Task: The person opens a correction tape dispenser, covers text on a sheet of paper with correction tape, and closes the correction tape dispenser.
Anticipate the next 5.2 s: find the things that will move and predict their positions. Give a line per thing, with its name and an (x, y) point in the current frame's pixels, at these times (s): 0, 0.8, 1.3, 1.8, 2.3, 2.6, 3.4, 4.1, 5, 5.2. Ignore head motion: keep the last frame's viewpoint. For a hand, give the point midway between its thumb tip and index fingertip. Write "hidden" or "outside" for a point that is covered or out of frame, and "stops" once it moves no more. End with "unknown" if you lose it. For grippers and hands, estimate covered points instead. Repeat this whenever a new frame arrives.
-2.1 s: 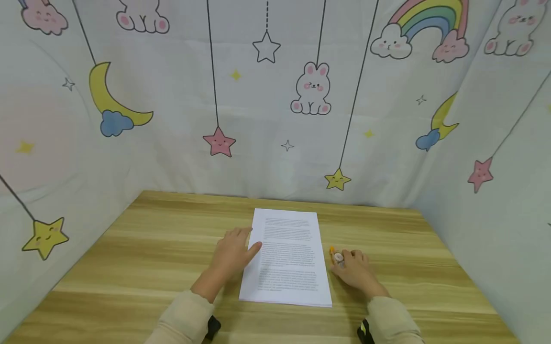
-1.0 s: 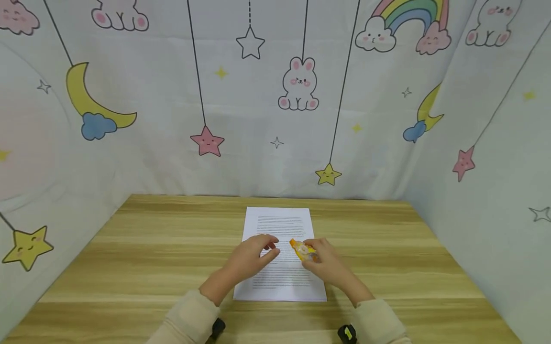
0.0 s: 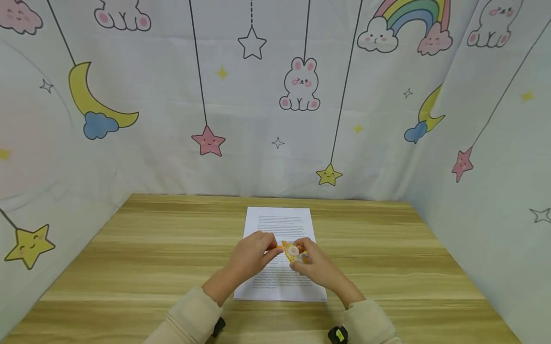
orange correction tape dispenser: (293, 252) (290, 250) (315, 242) (318, 240) (313, 244) (314, 250) (317, 251) (304, 235) (284, 224) (286, 223)
printed white paper sheets: (280, 253) (280, 253) (280, 251) (280, 251) (279, 253) (281, 259) (281, 265) stops
left hand: (273, 249) (276, 253) (248, 242) (248, 239) (249, 241) (250, 250) (254, 264) (273, 260) stops
right hand: (286, 253) (284, 248) (308, 243) (311, 239) (306, 243) (308, 250) (310, 252) (299, 233) (279, 220) (280, 221)

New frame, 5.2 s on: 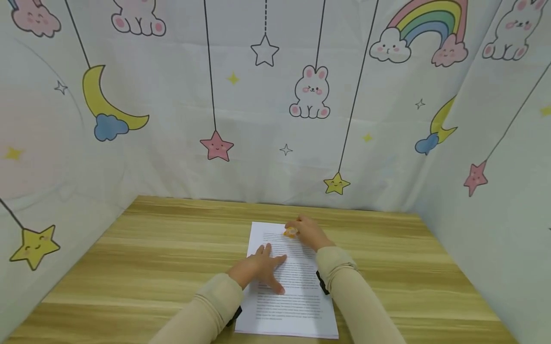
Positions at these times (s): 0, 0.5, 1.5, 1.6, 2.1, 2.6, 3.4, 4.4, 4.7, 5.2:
orange correction tape dispenser: (292, 231) (290, 232) (289, 232) (290, 232) (290, 232) (292, 233) (298, 234) (312, 233) (316, 233) (319, 232)
right hand: (286, 229) (286, 229) (284, 229) (284, 229) (285, 230) (288, 229) (293, 229) (306, 231) (310, 231) (314, 230)

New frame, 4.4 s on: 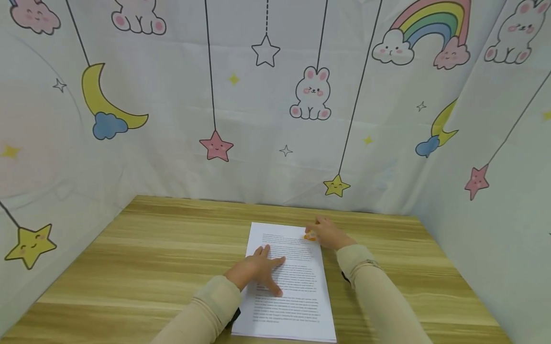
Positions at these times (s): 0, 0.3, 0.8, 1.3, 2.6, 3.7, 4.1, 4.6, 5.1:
orange correction tape dispenser: (311, 235) (315, 235) (318, 234) (316, 233) (296, 233) (295, 232) (292, 233) stops
right hand: (305, 232) (309, 233) (314, 231) (312, 230) (291, 230) (290, 229) (289, 229) (288, 229) (284, 230)

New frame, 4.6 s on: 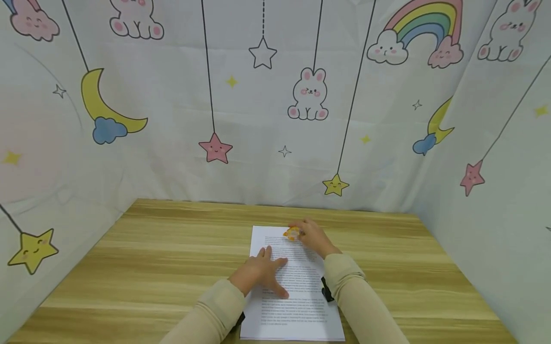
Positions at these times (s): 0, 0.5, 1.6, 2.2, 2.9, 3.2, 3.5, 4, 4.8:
orange correction tape dispenser: (293, 233) (289, 234) (287, 232) (274, 237) (271, 237) (272, 238) (273, 238) (277, 239) (285, 238)
right hand: (288, 229) (285, 230) (283, 230) (269, 233) (267, 234) (267, 234) (268, 235) (272, 234) (280, 234)

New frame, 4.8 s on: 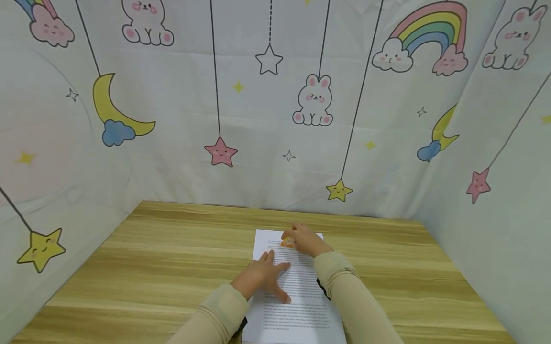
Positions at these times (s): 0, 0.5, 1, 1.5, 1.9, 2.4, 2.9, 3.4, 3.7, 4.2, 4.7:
orange correction tape dispenser: (288, 243) (292, 242) (295, 239) (307, 234) (311, 242) (309, 243) (309, 243) (311, 244) (314, 244) (322, 244) (325, 242)
right hand: (284, 238) (287, 239) (292, 235) (301, 231) (306, 239) (304, 240) (303, 240) (305, 240) (308, 241) (315, 242) (319, 240)

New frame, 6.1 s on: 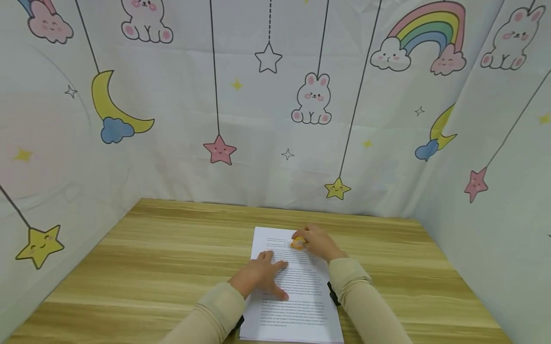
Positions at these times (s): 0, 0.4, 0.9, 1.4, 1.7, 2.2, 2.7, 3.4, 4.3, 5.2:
orange correction tape dispenser: (299, 243) (295, 242) (294, 243) (294, 243) (296, 245) (303, 245) (311, 246) (312, 241) (290, 243) (273, 246)
right hand: (293, 240) (289, 241) (290, 241) (290, 241) (291, 241) (297, 242) (305, 243) (307, 238) (284, 240) (269, 243)

